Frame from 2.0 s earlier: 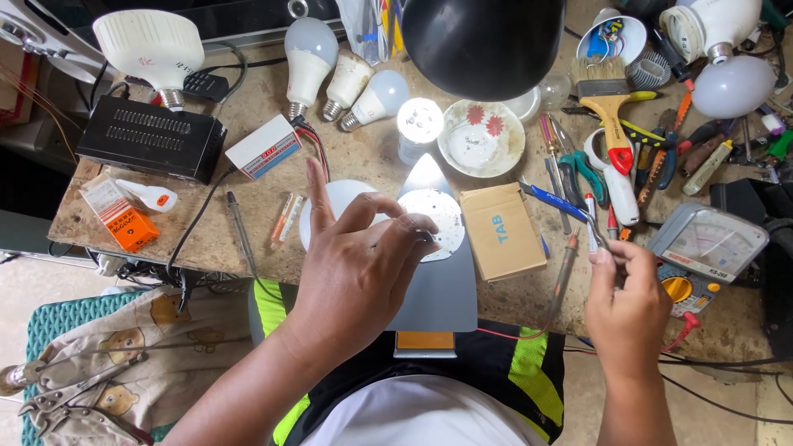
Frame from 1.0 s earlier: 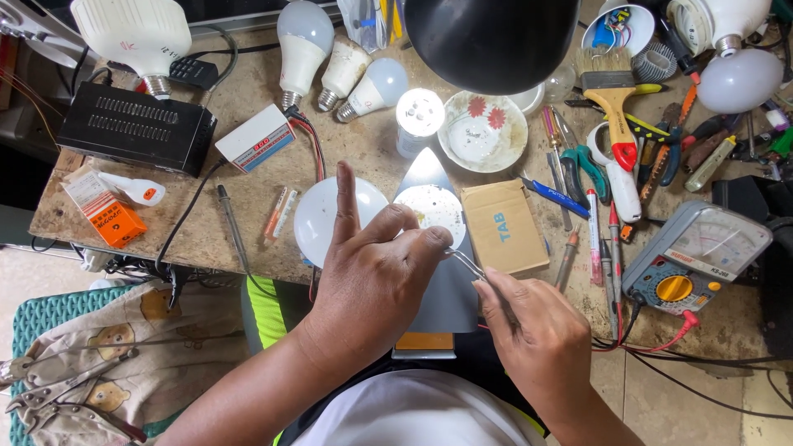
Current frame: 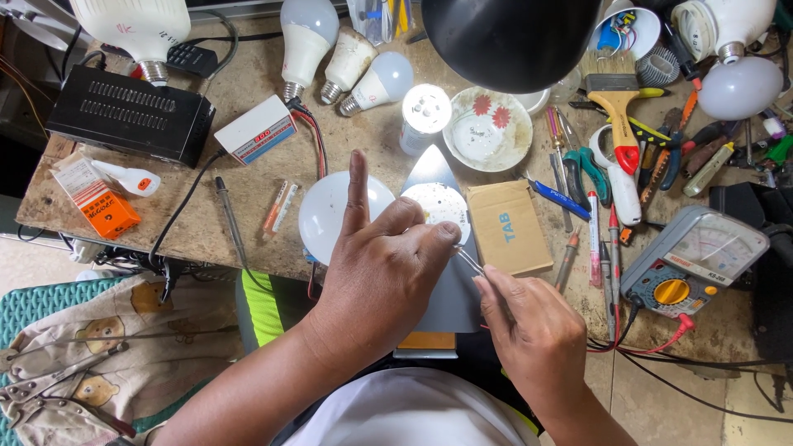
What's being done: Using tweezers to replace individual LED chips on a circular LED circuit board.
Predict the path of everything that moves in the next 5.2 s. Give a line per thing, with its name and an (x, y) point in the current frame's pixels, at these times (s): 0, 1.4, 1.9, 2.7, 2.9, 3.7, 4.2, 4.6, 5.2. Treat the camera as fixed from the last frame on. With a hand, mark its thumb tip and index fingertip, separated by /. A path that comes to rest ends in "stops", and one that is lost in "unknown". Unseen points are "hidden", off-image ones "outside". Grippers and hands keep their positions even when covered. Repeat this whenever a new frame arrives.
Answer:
silver curved-tip tweezers: (482, 274) (471, 281) (470, 280) (469, 277) (469, 276) (480, 256) (459, 284) (449, 289) (446, 287)
left hand: (431, 233)/(443, 241) (422, 235)/(443, 240) (432, 234)/(439, 242) (423, 227)/(425, 236) (417, 227)/(425, 237) (421, 225)/(426, 238) (427, 226)/(423, 239) stops
right hand: (478, 284)/(486, 268) (465, 289)/(475, 274) (466, 291)/(474, 275) (465, 289)/(474, 273) (466, 287)/(474, 271) (483, 277)/(488, 253) (458, 302)/(466, 277) (449, 302)/(456, 280) (442, 306)/(450, 280)

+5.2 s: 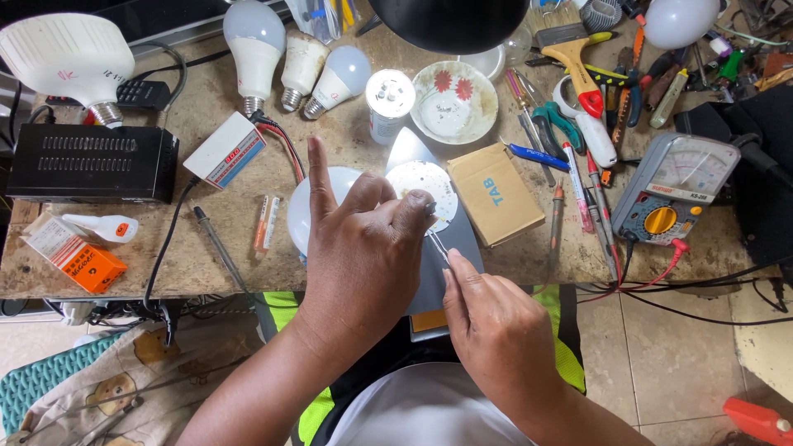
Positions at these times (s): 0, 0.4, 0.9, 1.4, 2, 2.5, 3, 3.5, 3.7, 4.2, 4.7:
silver curved-tip tweezers: (447, 260) (450, 259) (451, 257) (477, 250) (463, 194) (448, 172) (431, 199) stops
dark-handled straight tweezers: (430, 208) (429, 208) (427, 210) (430, 210) (397, 306) (393, 298) (394, 291) (394, 286) (394, 284) stops
left hand: (421, 207)/(415, 219) (425, 209)/(418, 216) (430, 203)/(426, 219) (432, 204)/(431, 217) (406, 300)/(409, 288) (392, 307)/(399, 287) (386, 300)/(400, 276) (380, 304)/(400, 268) (374, 300)/(399, 266) (375, 306)/(399, 266) (366, 305)/(398, 264)
right hand: (448, 280)/(450, 252) (450, 279)/(452, 253) (452, 278)/(454, 251) (481, 273)/(486, 247) (483, 204)/(470, 192) (470, 174)/(449, 160) (445, 199)/(431, 189) stops

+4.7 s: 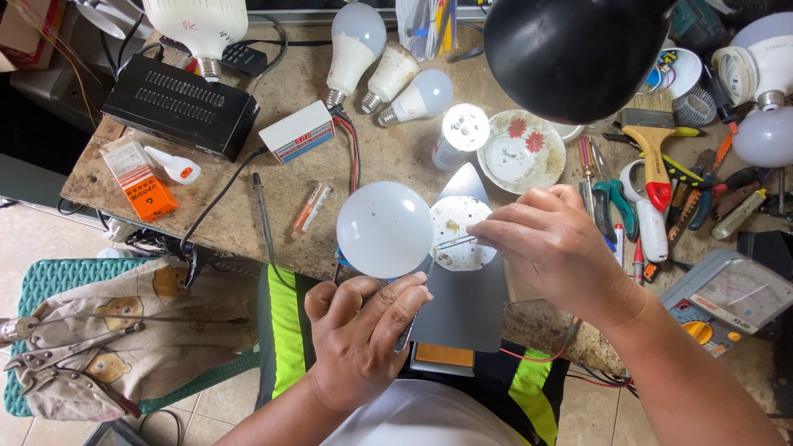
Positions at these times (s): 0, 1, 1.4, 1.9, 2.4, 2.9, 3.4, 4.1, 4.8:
silver curved-tip tweezers: (471, 238) (471, 238) (489, 228) (516, 220) (520, 293) (512, 295) (505, 291) stops
dark-handled straight tweezers: (416, 304) (416, 304) (414, 309) (443, 286) (475, 285) (482, 242) stops
left hand: (383, 320)/(424, 292) (391, 320)/(424, 291) (400, 309)/(423, 292) (440, 298)/(446, 271) (485, 281)/(489, 271) (474, 233)/(474, 248) (454, 234)/(473, 247) (466, 230)/(463, 247) (456, 231)/(463, 244)
right hand: (486, 238)/(473, 228) (485, 240)/(473, 231) (506, 231)/(496, 219) (537, 230)/(527, 219) (517, 313)/(532, 281) (510, 307)/(521, 289) (501, 301)/(512, 282) stops

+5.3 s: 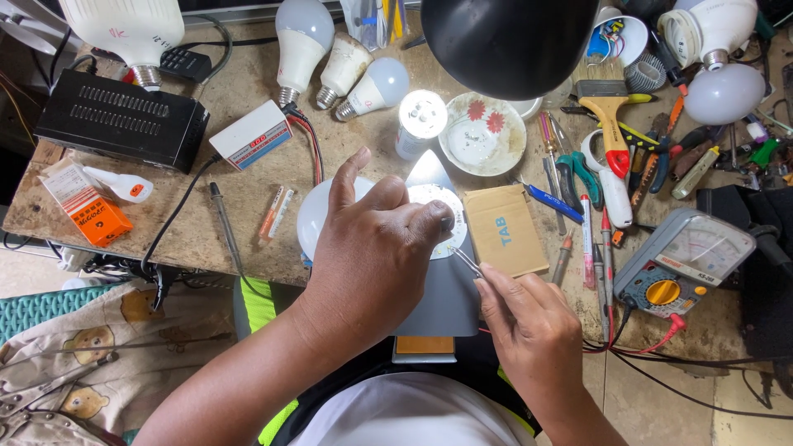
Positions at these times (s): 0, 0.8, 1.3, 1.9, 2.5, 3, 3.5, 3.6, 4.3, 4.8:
dark-handled straight tweezers: (445, 223) (445, 225) (444, 225) (444, 224) hidden hidden (444, 221) (446, 221) (419, 211) (424, 218)
left hand: (419, 222)/(432, 236) (415, 222)/(433, 238) (410, 222)/(431, 239) (415, 223)/(432, 236) (407, 231)/(430, 232) (419, 221)/(431, 232) (423, 220)/(434, 233) (433, 218)/(439, 233) (424, 216)/(417, 216) (428, 227)/(417, 230)

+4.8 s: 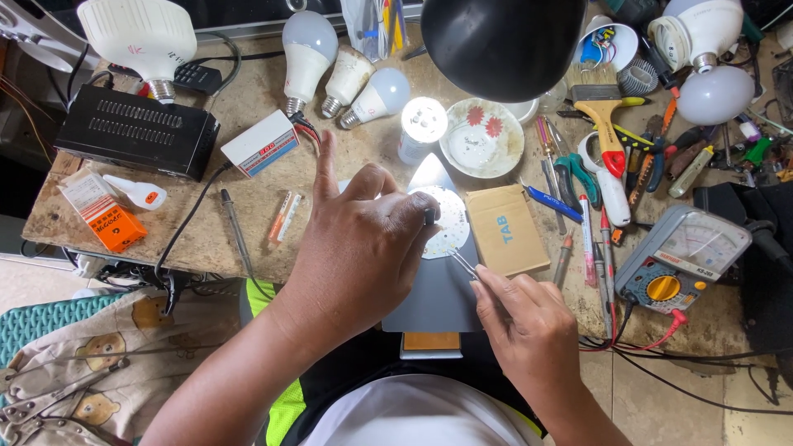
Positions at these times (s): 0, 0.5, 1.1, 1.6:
dark-handled straight tweezers: (429, 216) (434, 217) (437, 222) (444, 222)
left hand: (433, 224)/(422, 226) (433, 221)/(421, 231) (438, 224)/(422, 235) (407, 222)/(426, 236)

